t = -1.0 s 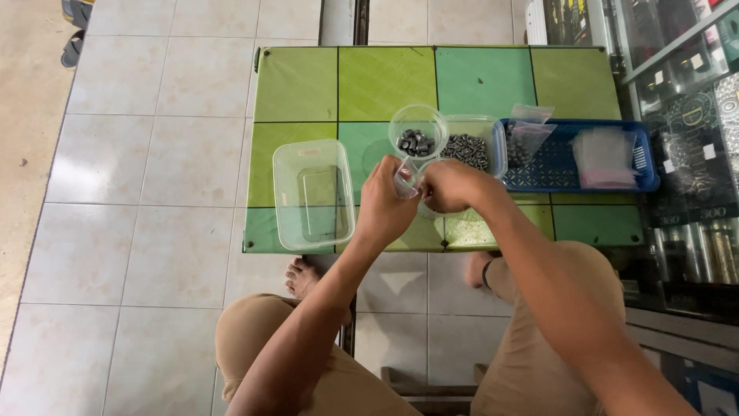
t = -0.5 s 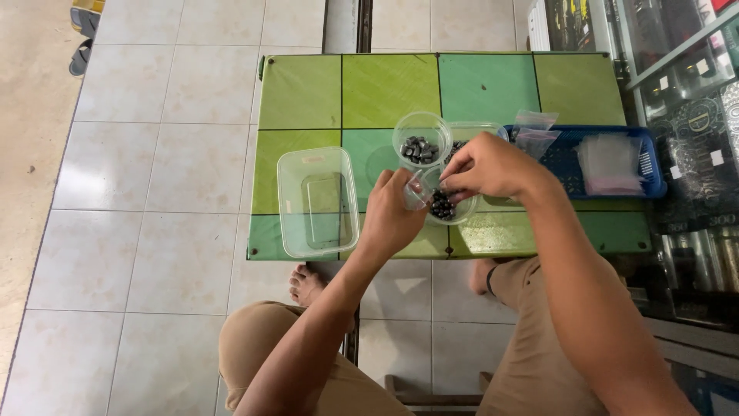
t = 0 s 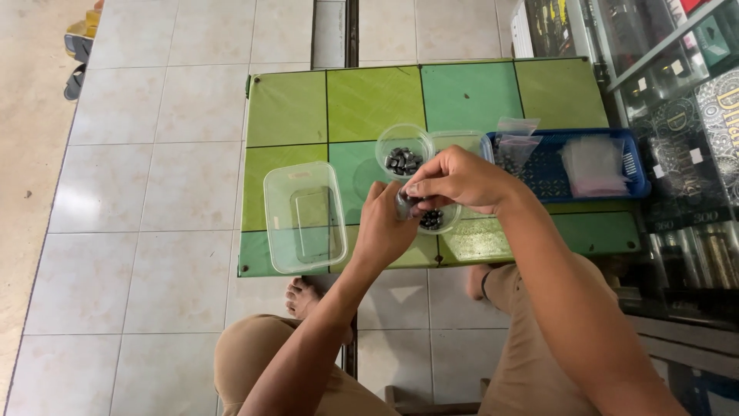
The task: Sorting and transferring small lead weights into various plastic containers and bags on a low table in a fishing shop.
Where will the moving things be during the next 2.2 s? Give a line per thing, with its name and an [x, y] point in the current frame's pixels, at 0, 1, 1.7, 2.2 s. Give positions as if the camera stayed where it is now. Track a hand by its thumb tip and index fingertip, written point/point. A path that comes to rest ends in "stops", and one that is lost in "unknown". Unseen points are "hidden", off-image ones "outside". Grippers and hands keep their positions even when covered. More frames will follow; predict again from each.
right hand: [412, 192]/[408, 192] [420, 188]/[408, 189] [428, 187]/[406, 177] [415, 192]/[407, 180]

